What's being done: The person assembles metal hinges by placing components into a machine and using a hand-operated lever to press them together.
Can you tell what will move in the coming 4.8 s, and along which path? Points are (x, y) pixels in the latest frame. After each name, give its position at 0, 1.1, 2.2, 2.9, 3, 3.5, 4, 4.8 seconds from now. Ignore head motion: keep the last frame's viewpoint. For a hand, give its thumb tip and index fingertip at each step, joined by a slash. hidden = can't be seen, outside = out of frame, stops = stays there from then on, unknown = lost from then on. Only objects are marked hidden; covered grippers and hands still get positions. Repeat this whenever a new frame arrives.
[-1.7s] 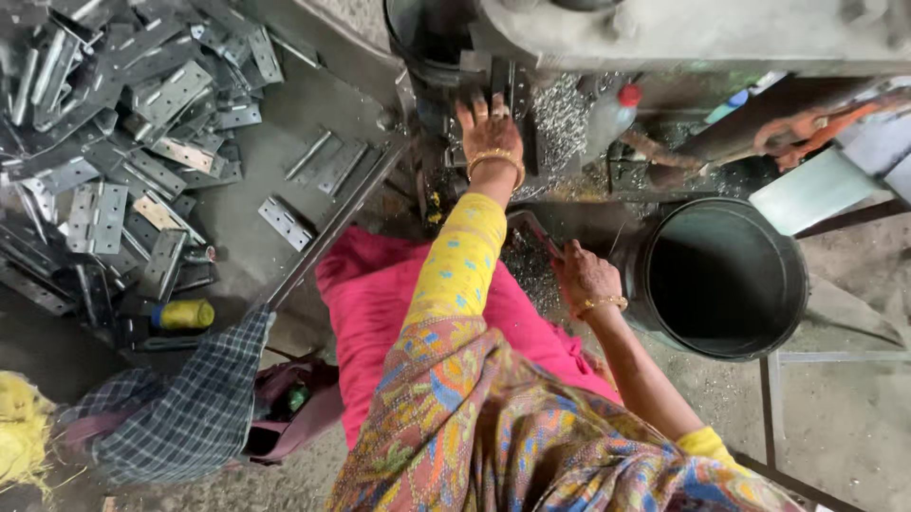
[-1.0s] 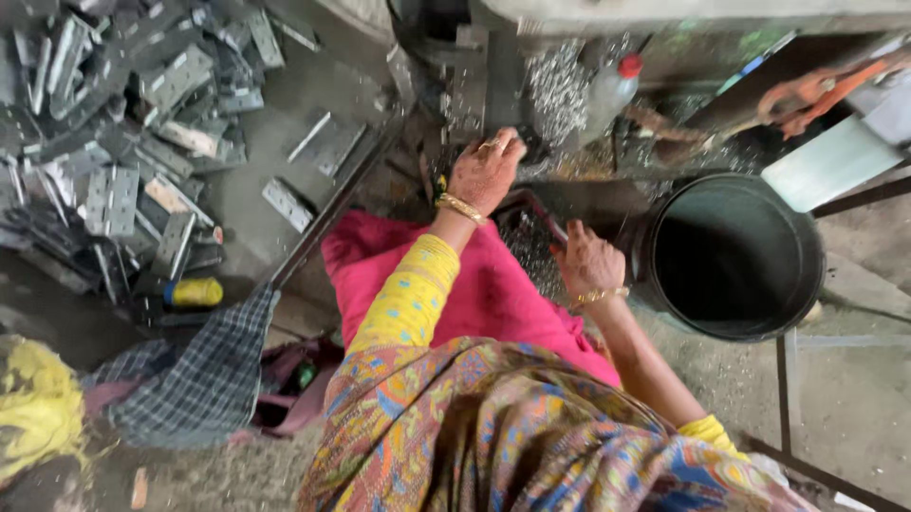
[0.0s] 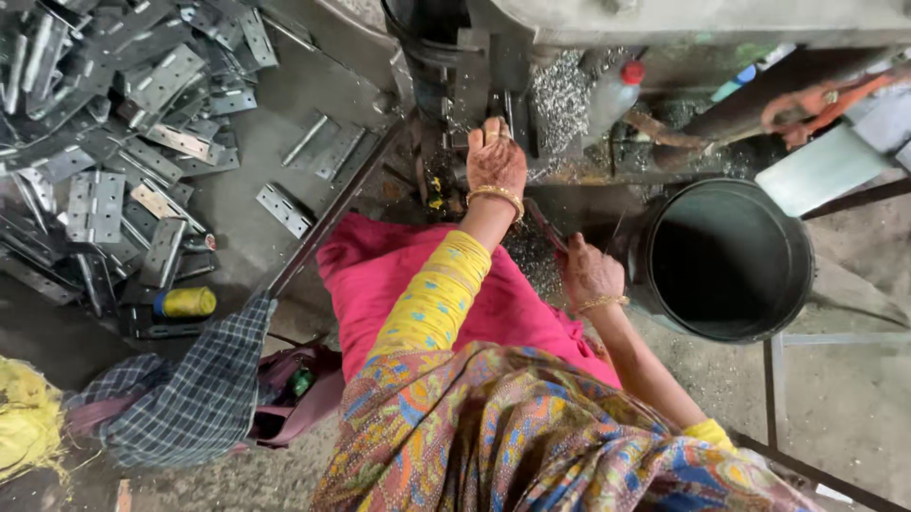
steel hinge: (508, 114) (519, 75) (513, 52) (513, 52) (513, 52) (513, 52) hidden hidden
steel hinge: (342, 152) (342, 152) (350, 137) (506, 109) (505, 102) (517, 96) (514, 72) (538, 86)
left hand: (508, 150)/(500, 138) (507, 131)/(505, 115) (345, 148)/(346, 126) (516, 139)/(508, 124) (515, 131)/(508, 120) (522, 137)/(516, 123) (515, 112)/(510, 106) (562, 105)/(555, 92)
right hand: (562, 257)/(576, 252) (574, 261)/(589, 249) (563, 255)/(579, 234) (574, 243)/(586, 238) (560, 258)/(573, 255) (558, 257)/(576, 255) (574, 262)/(590, 255) (562, 240)/(579, 231)

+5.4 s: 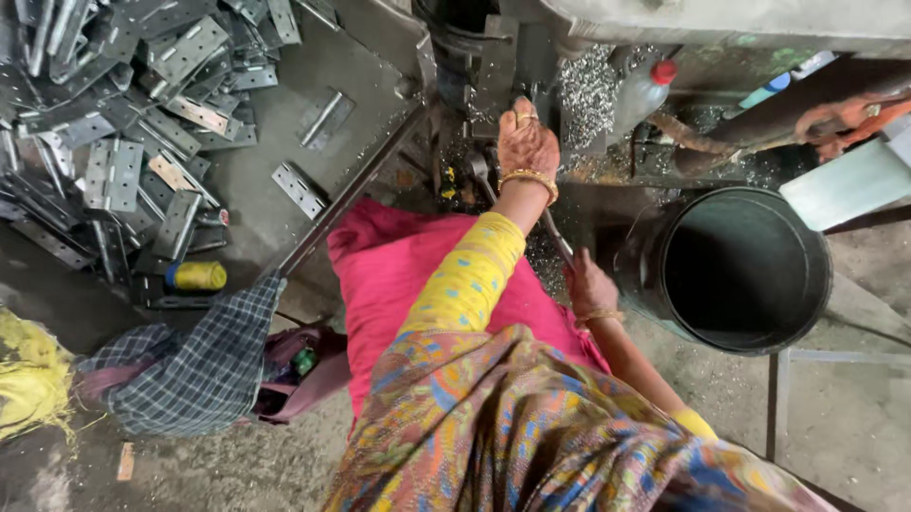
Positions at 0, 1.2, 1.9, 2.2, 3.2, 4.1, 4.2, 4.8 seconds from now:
bent metal press lever: (552, 232) (540, 224) (548, 223) (543, 215) (546, 229) (554, 236) (558, 219) (574, 209)
steel hinge: (532, 105) (518, 64) (520, 55) (520, 55) (520, 55) hidden hidden hidden
steel hinge: (325, 118) (325, 118) (339, 123) (476, 127) (517, 94) (527, 78) (531, 88) (536, 125)
left hand: (536, 134)/(529, 131) (524, 107)/(517, 88) (327, 130)/(313, 105) (455, 131)/(454, 122) (525, 124)/(519, 113) (525, 132)/(522, 109) (527, 167)/(523, 125) (538, 171)/(531, 160)
right hand: (565, 264)/(582, 249) (549, 259)/(563, 246) (559, 261)/(575, 248) (562, 255)/(574, 252) (559, 261)/(574, 257) (579, 273)/(589, 267) (584, 247)/(595, 237) (585, 229)/(604, 208)

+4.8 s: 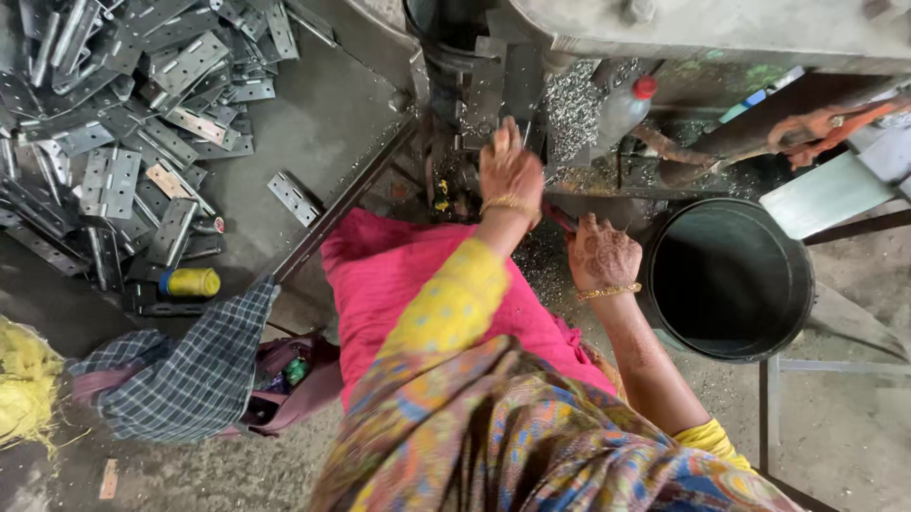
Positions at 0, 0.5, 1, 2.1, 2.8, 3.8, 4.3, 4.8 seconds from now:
bent metal press lever: (559, 218) (546, 238) (542, 237) (544, 232) (569, 230) stops
steel hinge: (524, 135) (522, 115) (507, 107) (487, 94) stops
steel hinge: (295, 198) (295, 198) (295, 198) (244, 175) (357, 122) (480, 207) (521, 236) hidden
left hand: (525, 180)/(518, 169) (520, 146)/(512, 143) (512, 140)/(505, 142) (277, 167)/(256, 160) (350, 153)/(338, 119) (339, 186)/(305, 154) (412, 241)/(391, 230) (493, 343)/(469, 335)
right hand: (570, 237)/(588, 217) (561, 275)/(573, 270) (575, 277)/(589, 265) (569, 280)/(577, 276) (494, 229)/(514, 191) (586, 229)/(587, 208) (533, 260)/(527, 254) (545, 266)/(546, 258)

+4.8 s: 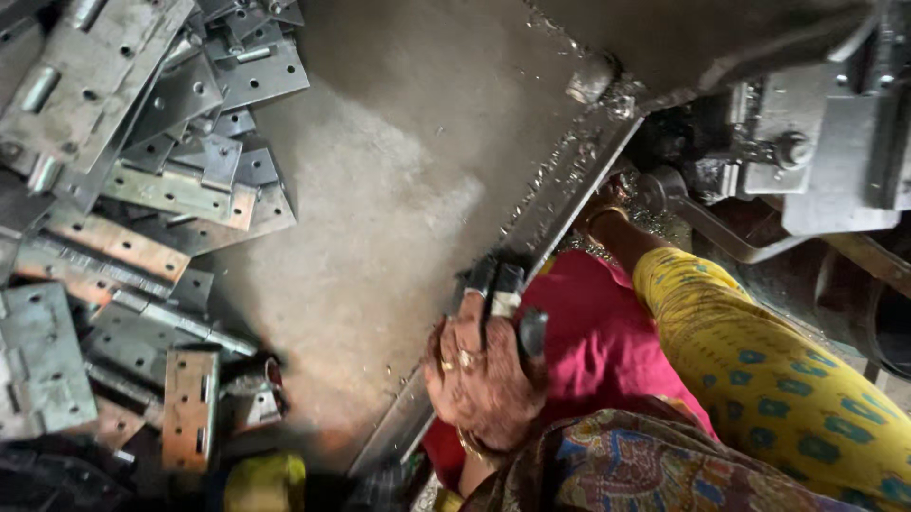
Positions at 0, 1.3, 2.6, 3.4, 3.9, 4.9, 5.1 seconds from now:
bent metal press lever: (847, 247) (590, 169) (569, 198) (566, 200) (575, 175) (579, 182) (581, 186)
steel hinge: hidden (529, 114) (535, 54) (545, 16) (558, 73) (552, 84) (542, 78)
left hand: (523, 318)/(495, 308) (540, 141)/(540, 124) (540, 98)/(541, 74) (547, 66)/(544, 45) (563, 99)/(563, 80) (542, 122)/(540, 109) (545, 118)/(537, 106)
right hand: (576, 219)/(576, 211) (603, 191)/(616, 162) (576, 232)/(592, 228) (577, 246)/(592, 238) (591, 209)/(605, 197) (593, 215)/(606, 209) (600, 210)/(609, 200)

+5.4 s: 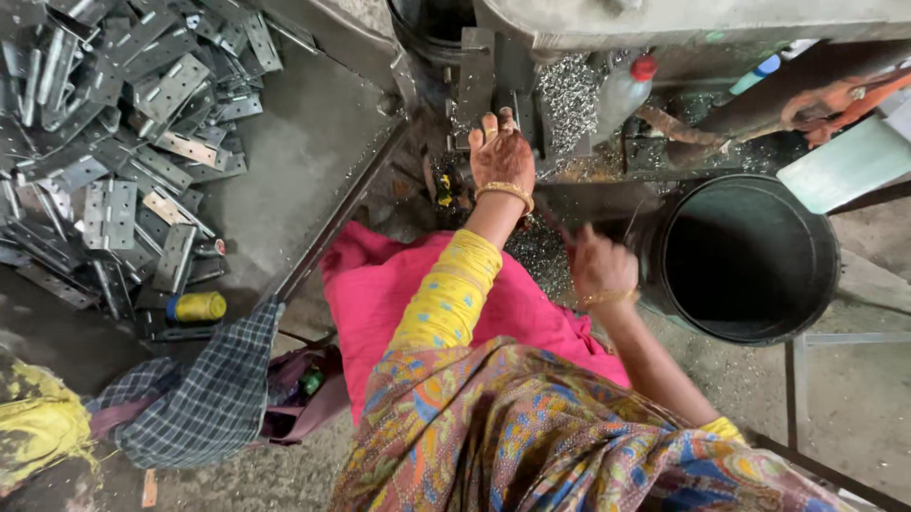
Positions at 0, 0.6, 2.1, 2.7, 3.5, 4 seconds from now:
bent metal press lever: (555, 223) (543, 226) (534, 234) (497, 223) (397, 250) (397, 250)
steel hinge: (510, 114) (508, 97) (484, 88) stops
left hand: (515, 153)/(510, 143) (511, 133)/(505, 125) (244, 226)/(181, 243) (255, 230)/(224, 223) (314, 232)/(281, 225) (418, 291)/(376, 255)
right hand: (583, 243)/(588, 241) (562, 264)/(579, 254) (572, 264)/(590, 257) (553, 231)/(572, 200) (373, 156)/(367, 144) (432, 263)/(429, 265)

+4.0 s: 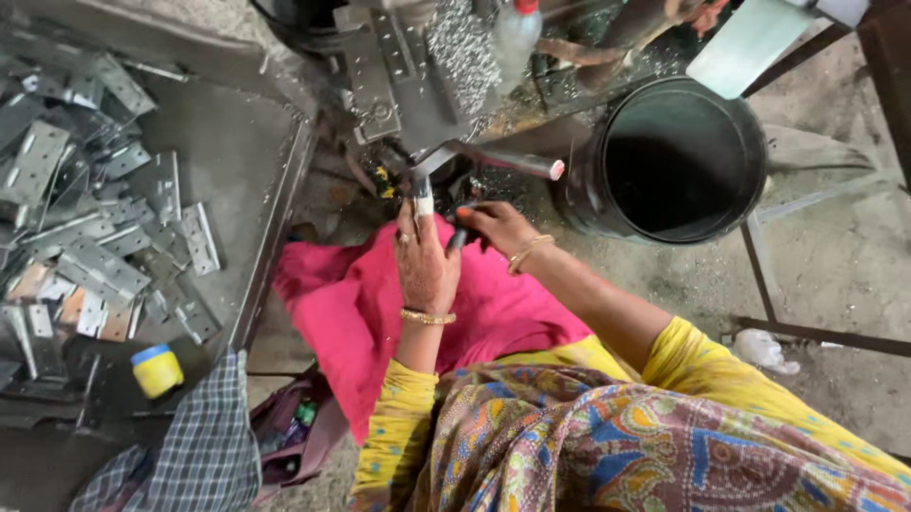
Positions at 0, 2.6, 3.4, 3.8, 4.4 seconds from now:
bent metal press lever: (484, 154) (633, 115) (587, 140) (576, 145) (559, 153)
steel hinge: (195, 316) hidden hidden (256, 193) (237, 177)
left hand: (455, 238)/(416, 196) (308, 129)/(282, 121) (300, 131)/(242, 137) (336, 114)/(303, 98) (218, 234)/(200, 230)
right hand: (466, 212)/(461, 215) (680, 92)/(683, 101) (668, 139)/(674, 133) unknown

